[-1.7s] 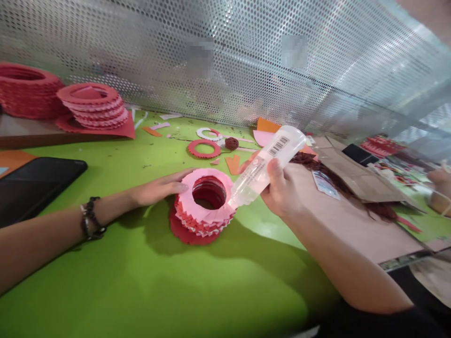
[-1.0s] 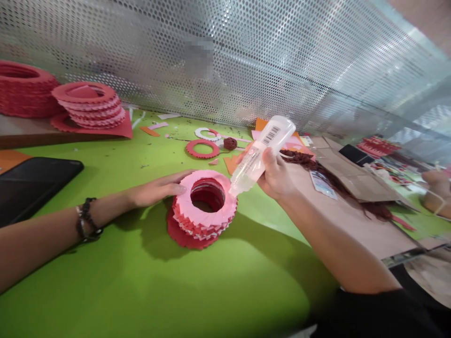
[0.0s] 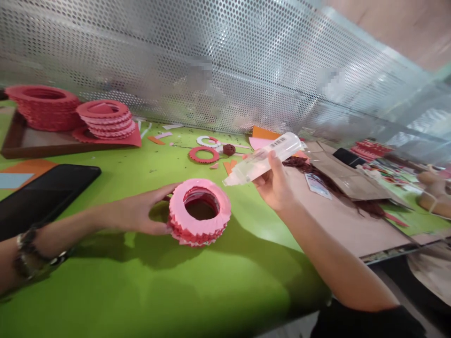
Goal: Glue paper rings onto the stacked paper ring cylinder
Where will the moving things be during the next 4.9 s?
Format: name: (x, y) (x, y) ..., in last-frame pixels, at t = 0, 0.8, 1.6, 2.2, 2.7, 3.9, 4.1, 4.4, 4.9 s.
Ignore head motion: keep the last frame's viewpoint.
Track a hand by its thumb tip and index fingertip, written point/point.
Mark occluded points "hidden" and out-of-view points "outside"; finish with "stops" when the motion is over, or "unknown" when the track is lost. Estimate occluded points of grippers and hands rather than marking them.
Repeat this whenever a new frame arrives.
clear plastic glue bottle: (265, 159) (274, 179) (252, 200) (258, 199) (264, 197) (263, 183) (261, 181) (256, 175) (249, 167)
left hand: (180, 230)/(194, 192) (183, 244)/(182, 193) (205, 234)/(184, 182) (206, 233)/(186, 182) (203, 234)/(189, 184) (183, 230)/(191, 182) (181, 229)/(193, 190) (178, 229)/(195, 192) (176, 231)/(196, 192)
right hand: (261, 151)/(258, 157) (280, 171)/(264, 183) (240, 199)/(235, 205) (247, 197)/(239, 204) (255, 196)/(247, 202) (262, 186)/(249, 193) (261, 182)/(247, 186) (261, 174)/(241, 177) (256, 160)/(238, 171)

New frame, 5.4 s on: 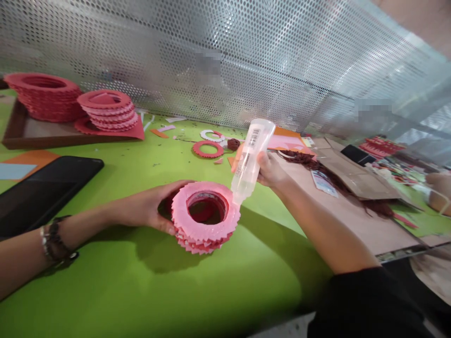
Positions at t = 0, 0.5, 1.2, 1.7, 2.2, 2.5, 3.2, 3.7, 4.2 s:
clear plastic glue bottle: (252, 160) (247, 154) (277, 147) (286, 227) (273, 210) (274, 213) (264, 174) (243, 150) (248, 169)
left hand: (182, 226)/(200, 186) (184, 226)/(202, 188) (191, 232)/(199, 186) (210, 237)/(193, 182) (212, 239)/(196, 184) (207, 236)/(194, 180) (181, 229)/(193, 180) (179, 228)/(191, 182) (174, 227)/(192, 183)
right hand: (264, 153)/(238, 162) (256, 145)/(235, 158) (288, 130)/(266, 144) (261, 228)/(252, 229) (247, 204)/(253, 222) (253, 210)/(257, 210) (263, 165)/(248, 169) (242, 138)/(232, 145) (251, 158)/(234, 163)

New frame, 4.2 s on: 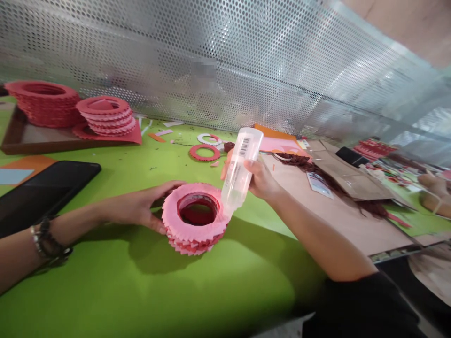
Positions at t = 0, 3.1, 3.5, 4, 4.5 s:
white patterned paper ring: (209, 139) (195, 207) stops
left hand: (170, 229)/(188, 186) (118, 211)/(127, 165) (165, 213)/(184, 177) (167, 218)/(185, 183) (169, 218)/(185, 185)
right hand: (243, 160)/(228, 165) (223, 227)/(208, 222) (224, 230)/(209, 223) (222, 231)/(207, 226) (221, 230)/(208, 226)

